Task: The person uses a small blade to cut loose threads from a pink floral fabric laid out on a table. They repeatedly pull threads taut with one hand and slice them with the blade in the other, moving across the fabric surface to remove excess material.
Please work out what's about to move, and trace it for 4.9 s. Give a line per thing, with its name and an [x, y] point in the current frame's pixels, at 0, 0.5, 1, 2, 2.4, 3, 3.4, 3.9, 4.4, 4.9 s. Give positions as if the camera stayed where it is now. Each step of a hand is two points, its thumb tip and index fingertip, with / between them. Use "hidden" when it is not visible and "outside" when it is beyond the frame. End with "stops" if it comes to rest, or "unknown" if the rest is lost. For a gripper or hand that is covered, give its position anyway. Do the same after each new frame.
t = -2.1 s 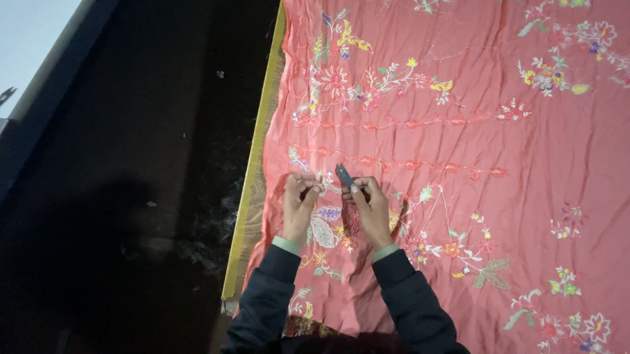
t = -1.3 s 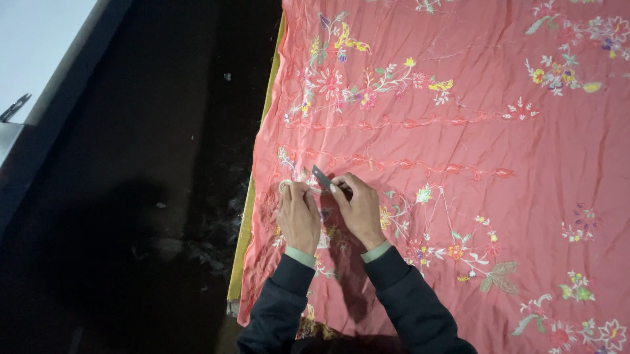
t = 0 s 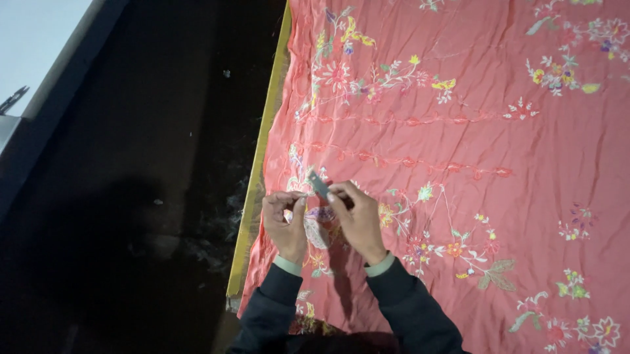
small metal blade: [319, 186] [316, 206] [330, 208] [338, 204] [344, 203] [344, 200] [291, 151] [283, 191] [352, 198] [342, 211]
pink floral embroidered fabric: [455, 162] [453, 163] [442, 164] [444, 161] [446, 164] [447, 167] [444, 164] [438, 174] [441, 182] [446, 191]
left hand: [306, 195]/[291, 198] [299, 201]/[286, 208] [223, 197]/[204, 166] [271, 158]/[268, 158] [277, 168]/[275, 171] [277, 176]/[274, 179] [285, 174]/[284, 170] [271, 181]/[270, 180] [291, 229]/[297, 228] [297, 250]/[303, 238]
right hand: [328, 194]/[326, 191] [319, 209]/[316, 202] [336, 211]/[333, 207] [350, 211]/[347, 205] [354, 212]/[351, 206] [354, 209]/[352, 204] [298, 157]/[298, 152] [289, 191]/[285, 186] [365, 207]/[362, 201] [351, 222]/[349, 215]

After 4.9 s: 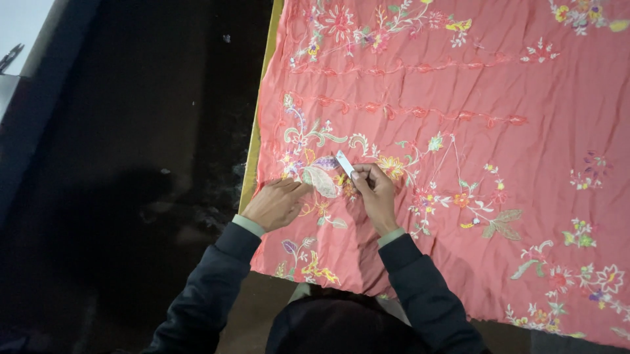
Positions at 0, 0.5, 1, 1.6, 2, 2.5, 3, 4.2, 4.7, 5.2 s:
small metal blade: [345, 164] [346, 166] [328, 210] [371, 190] [384, 189] [384, 189] [381, 186] [487, 144] [481, 124] [476, 128]
pink floral embroidered fabric: [453, 138] [455, 140] [456, 140] [453, 141] [454, 140] [456, 140] [469, 145] [505, 143] [495, 129] [508, 129]
left hand: [301, 205]/[307, 193] [304, 211]/[300, 207] [296, 200]/[302, 199] [303, 177]/[307, 172] [333, 199]/[326, 192] [335, 179]/[330, 176] [289, 174]/[297, 185] [449, 156]/[432, 153] [436, 147]/[437, 140] [455, 154]/[461, 154]
right hand: [355, 175]/[353, 168] [353, 177]/[351, 171] [341, 215]/[334, 207] [376, 206]/[375, 194] [390, 203]/[389, 193] [388, 203]/[388, 194] [391, 201]/[387, 193] [489, 158]/[489, 160] [490, 135]/[489, 134] [488, 135]/[486, 133]

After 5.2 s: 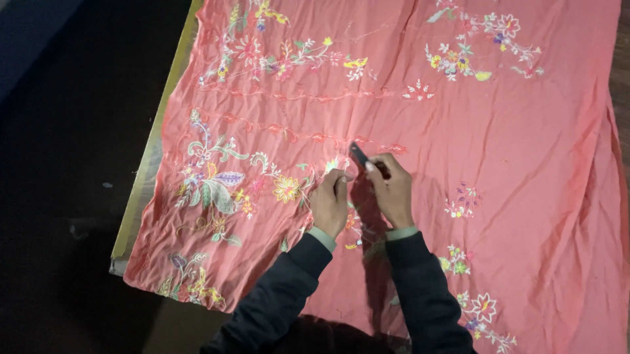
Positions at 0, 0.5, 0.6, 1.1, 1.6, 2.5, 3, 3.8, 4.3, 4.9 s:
small metal blade: [359, 155] [361, 162] [378, 165] [381, 215] [396, 235] [399, 200] [381, 190] [387, 217] [389, 226] [340, 234]
pink floral embroidered fabric: [392, 159] [389, 163] [391, 167] [391, 167] [387, 173] [380, 161] [381, 160] [377, 165] [380, 167] [380, 171]
left hand: [344, 179]/[351, 180] [337, 192]/[350, 192] [330, 200]/[343, 198] [330, 216]/[343, 217] [356, 232]/[355, 230] [373, 217]/[367, 206] [369, 220]/[378, 218] [355, 231]/[354, 230] [345, 223]/[356, 224] [316, 231]/[324, 231]
right hand: [368, 163]/[369, 161] [371, 169]/[371, 165] [390, 178]/[389, 174] [386, 231]/[385, 228] [399, 248]/[398, 248] [407, 213]/[408, 211] [391, 198]/[391, 195] [394, 230]/[393, 228] [393, 244]/[392, 239] [350, 246]/[348, 242]

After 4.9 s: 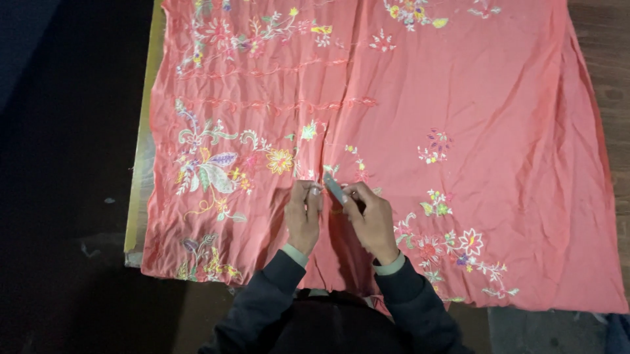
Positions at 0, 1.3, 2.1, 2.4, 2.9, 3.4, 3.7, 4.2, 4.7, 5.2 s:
small metal blade: [334, 188] [311, 197] [363, 182] [341, 191] [335, 182] [352, 210] [328, 203] [339, 204] [374, 209] [391, 169]
pink floral embroidered fabric: [364, 128] [362, 131] [374, 136] [374, 135] [374, 136] [353, 132] [353, 132] [353, 132] [353, 132] [364, 128]
left hand: [312, 189]/[320, 189] [284, 187]/[289, 188] [334, 199]/[331, 196] [331, 200]/[332, 198] [312, 199]/[313, 197] [150, 189]/[155, 185] [24, 151]/outside [170, 142]/[160, 117] [329, 152]/[327, 149] [335, 152]/[334, 149]
right hand: [345, 197]/[342, 194] [318, 209]/[318, 203] [370, 192]/[370, 191] [348, 202]/[348, 196] [344, 192]/[343, 191] [363, 219]/[359, 216] [335, 213]/[333, 213] [343, 217]/[343, 213] [377, 220]/[377, 220] [394, 183]/[393, 181]

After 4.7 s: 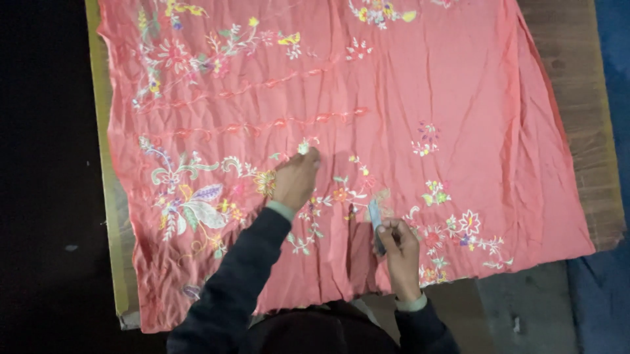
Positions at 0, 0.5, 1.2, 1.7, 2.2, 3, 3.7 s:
small metal blade: [375, 215] [385, 173] [329, 154] [305, 190] [432, 146] [429, 91] [392, 83]
pink floral embroidered fabric: [335, 136] [348, 133] [348, 132] [335, 136] [343, 141] [326, 67] [310, 58]
left hand: [317, 163]/[314, 160] [324, 163]/[322, 160] [308, 165]/[310, 166] [268, 173]/[268, 167] [188, 184]/[187, 190] [155, 149]/[162, 156] [229, 137]/[225, 131]
right hand: [380, 227]/[380, 227] [391, 187]/[390, 185] [338, 168]/[341, 165] [315, 204]/[314, 197] [429, 158]/[429, 167] [432, 84]/[430, 108] [392, 77]/[391, 93]

